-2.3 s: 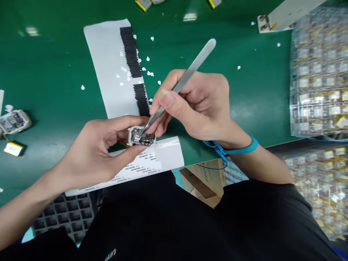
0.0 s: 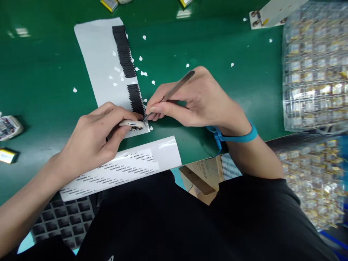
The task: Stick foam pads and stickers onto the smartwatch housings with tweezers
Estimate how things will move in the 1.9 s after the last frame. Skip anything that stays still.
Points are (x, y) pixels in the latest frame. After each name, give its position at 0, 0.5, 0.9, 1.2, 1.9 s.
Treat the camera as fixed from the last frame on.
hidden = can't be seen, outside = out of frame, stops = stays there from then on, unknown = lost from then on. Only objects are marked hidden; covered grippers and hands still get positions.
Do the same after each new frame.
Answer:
metal tweezers: (169, 95) (180, 117) (192, 141) (178, 140) (165, 147)
white smartwatch housing with attached battery: (132, 125) (118, 110) (104, 94) (102, 97) (109, 106)

